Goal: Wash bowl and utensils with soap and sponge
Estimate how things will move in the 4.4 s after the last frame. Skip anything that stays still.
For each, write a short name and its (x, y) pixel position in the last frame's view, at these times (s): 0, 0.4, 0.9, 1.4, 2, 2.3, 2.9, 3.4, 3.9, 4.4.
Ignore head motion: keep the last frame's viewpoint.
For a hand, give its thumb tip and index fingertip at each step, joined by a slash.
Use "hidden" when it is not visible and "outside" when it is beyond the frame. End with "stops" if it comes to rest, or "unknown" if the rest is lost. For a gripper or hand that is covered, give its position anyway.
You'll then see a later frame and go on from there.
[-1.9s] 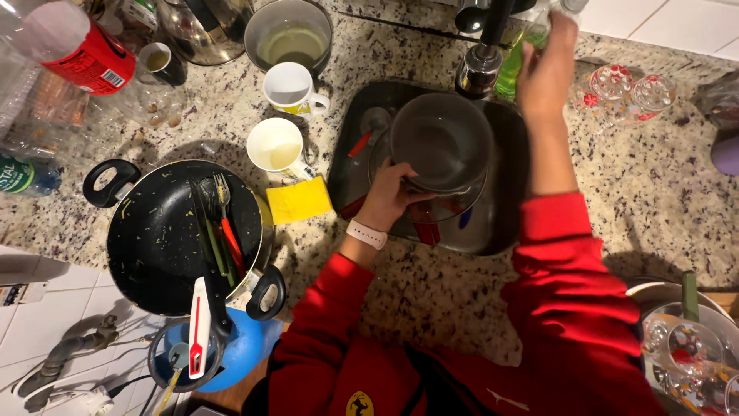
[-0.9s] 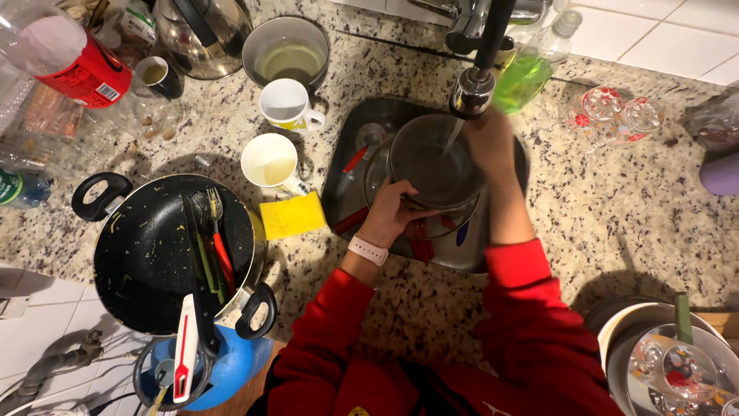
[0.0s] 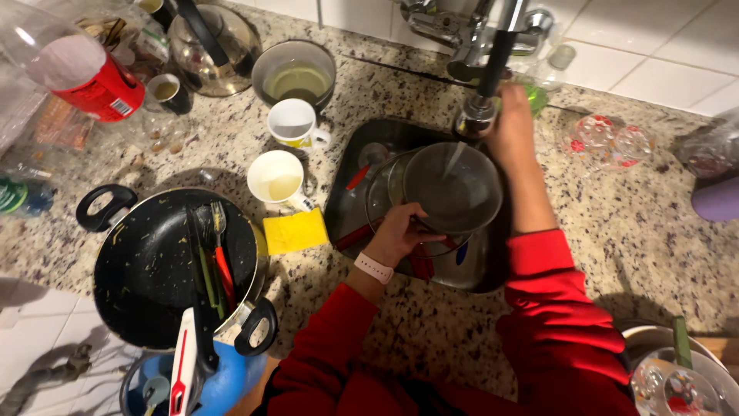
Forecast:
gray bowl: (451, 187) (446, 185) (404, 227) (359, 294) (348, 306) (342, 311) stops
plaid mug: (277, 178) (277, 178) (277, 178) (277, 178) (277, 178) (286, 183) (310, 181) (352, 177) (364, 165) (363, 159)
white and yellow mug: (293, 122) (293, 122) (293, 122) (293, 122) (293, 122) (293, 122) (293, 122) (294, 123) (304, 126) (293, 152)
left hand: (428, 216)/(429, 199) (418, 212)/(414, 186) (374, 257)/(357, 236) (315, 326)/(309, 308) (319, 332)/(302, 323) (309, 376)/(304, 372) (278, 274)/(263, 250) (312, 153)/(266, 99) (321, 151)/(289, 100) (305, 175)/(281, 119)
right hand: (483, 108)/(492, 93) (492, 99)/(503, 81) (425, 203)/(429, 198) (379, 265)/(376, 255) (334, 232)/(347, 206) (313, 188)/(317, 204) (346, 182)/(350, 201) (385, 183)/(391, 200) (395, 176)/(390, 189) (396, 169)/(395, 186)

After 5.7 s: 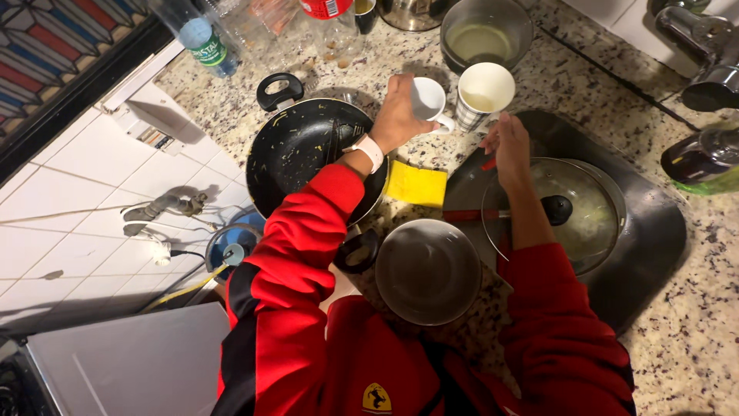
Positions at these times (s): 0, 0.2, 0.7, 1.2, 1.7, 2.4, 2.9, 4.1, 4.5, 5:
black two-handled pan: (312, 159) (312, 159) (320, 170) (301, 162) (397, 178) (574, 217) (603, 211) (587, 215) stops
yellow sponge: (417, 185) (417, 185) (417, 185) (417, 185) (417, 185) (417, 185) (417, 185) (417, 185) (427, 190) (405, 193)
left hand: (439, 128)/(412, 75) (439, 123)/(406, 62) (263, 175)/(242, 159) (249, 203)/(245, 169) (323, 221)/(312, 151) (497, 226)/(484, 167) (507, 212)/(522, 168) (524, 219)/(512, 169) (428, 204)/(425, 174) (411, 203)/(383, 198)
right hand: (505, 113)/(490, 134) (515, 121)/(521, 134) (380, 182)/(395, 159) (378, 173)/(383, 152) (500, 212)/(486, 176) (631, 252)/(635, 250) (734, 144)/outside (616, 274)/(607, 281) (616, 280)/(601, 292) (614, 283)/(574, 285)

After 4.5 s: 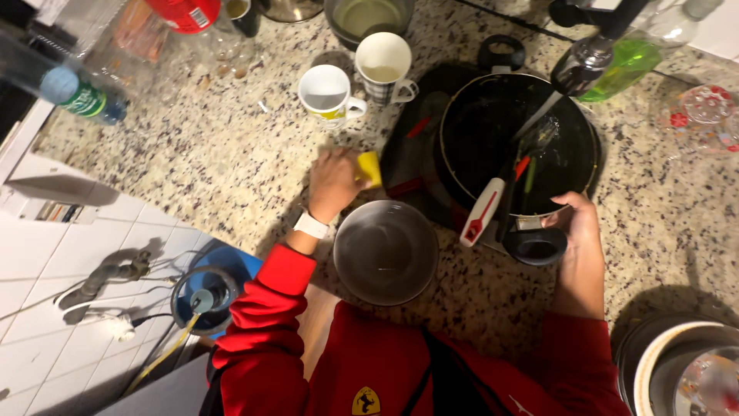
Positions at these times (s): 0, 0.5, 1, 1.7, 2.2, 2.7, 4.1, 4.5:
gray bowl: (386, 252) (386, 252) (390, 250) (338, 179) (332, 175) stops
black two-handled pan: (518, 144) (520, 143) (524, 145) (523, 146) (521, 151) (518, 151) (501, 155) (501, 155)
yellow sponge: (367, 170) (344, 179) stops
left hand: (372, 183)/(360, 155) (352, 187)/(322, 191) (358, 220)/(351, 229) (311, 151)/(310, 159) (423, 179)/(401, 149) (465, 199)/(442, 185) (458, 202)/(451, 199) (456, 203)/(445, 199)
right hand: (559, 195)/(550, 210) (557, 199)/(526, 213) (559, 201)/(535, 220) (559, 204)/(541, 215) (559, 204)/(546, 204) (554, 207)/(567, 185) (532, 211)/(545, 191) (531, 208)/(545, 188)

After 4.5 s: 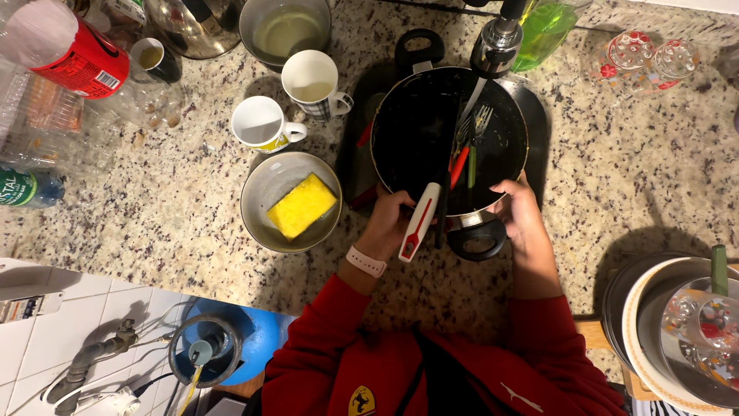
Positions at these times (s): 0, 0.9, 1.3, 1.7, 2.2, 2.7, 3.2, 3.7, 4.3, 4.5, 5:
black two-handled pan: (450, 142) (450, 141) (450, 141) (450, 141) (450, 141) (450, 141) (449, 143) (449, 144) (451, 143) (460, 146) (490, 169)
left hand: (417, 201)/(409, 196) (418, 201)/(404, 197) (417, 201)/(405, 199) (417, 201)/(406, 199) (416, 200)/(412, 198) (418, 199)/(416, 197) (418, 198)/(407, 194) (418, 203)/(412, 197) (406, 206)/(406, 204) (409, 209)/(412, 207) (434, 224)/(439, 230)
right hand: (491, 186)/(500, 163) (492, 188)/(502, 168) (493, 187)/(502, 167) (495, 188)/(503, 167) (493, 188)/(502, 167) (493, 187)/(502, 166) (494, 187)/(502, 167) (497, 178)/(517, 147) (506, 194)/(536, 166) (525, 213)/(557, 187) (689, 260)/(738, 243)

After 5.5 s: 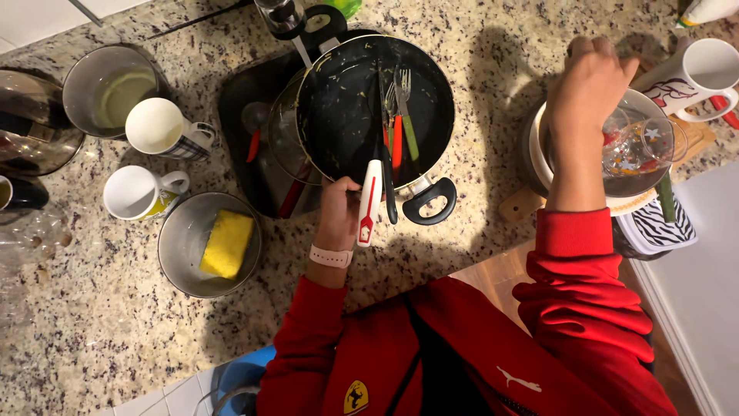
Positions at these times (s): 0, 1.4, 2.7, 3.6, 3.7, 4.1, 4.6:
black two-handled pan: (375, 113) (344, 112) (343, 113) (339, 113) (336, 114) (319, 121) (316, 118)
green-handled fork: (666, 199) (666, 199) (606, 90) (323, 140) stops
left hand: (357, 189)/(344, 174) (328, 183)/(329, 183) (332, 182)/(328, 189) (338, 188)/(341, 181) (327, 181)/(328, 171) (320, 192)/(322, 184) (317, 189)/(323, 189)
right hand: (568, 69)/(573, 61) (486, 155)/(481, 145) (572, 135)/(593, 110) (406, 91)/(417, 57) (393, 89)/(405, 74) (375, 92)/(381, 81) outside

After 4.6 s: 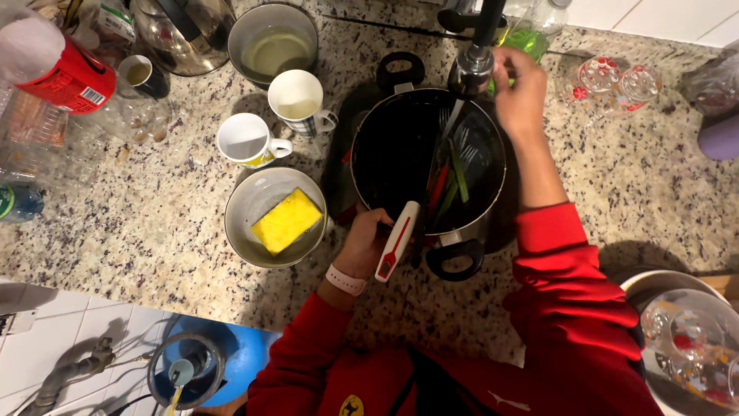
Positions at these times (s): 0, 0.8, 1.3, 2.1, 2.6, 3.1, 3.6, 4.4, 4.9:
black two-handled pan: (428, 163) (421, 161) (430, 185) (300, 261) (148, 284) (110, 255) (129, 229) (106, 235) (106, 235)
clear plastic bottle with red label: (69, 79) (69, 79) (69, 79) (69, 79) (69, 79) (69, 79) (69, 79) (148, 74) (142, 90)
left hand: (390, 222)/(395, 225) (391, 225)/(389, 216) (389, 250)/(373, 223) (275, 354)/(302, 354) (131, 366)/(138, 344) (80, 314)/(73, 323) (88, 283)/(95, 276) (28, 278)/(46, 261) (70, 293)/(45, 259)
right hand: (493, 64)/(486, 61) (485, 104)/(484, 100) (495, 186)/(501, 147) (395, 233)/(375, 169) (248, 268)/(228, 207) (206, 265)/(205, 205) (213, 251)/(225, 199) (146, 93)/(175, 53) (138, 102)/(162, 64)

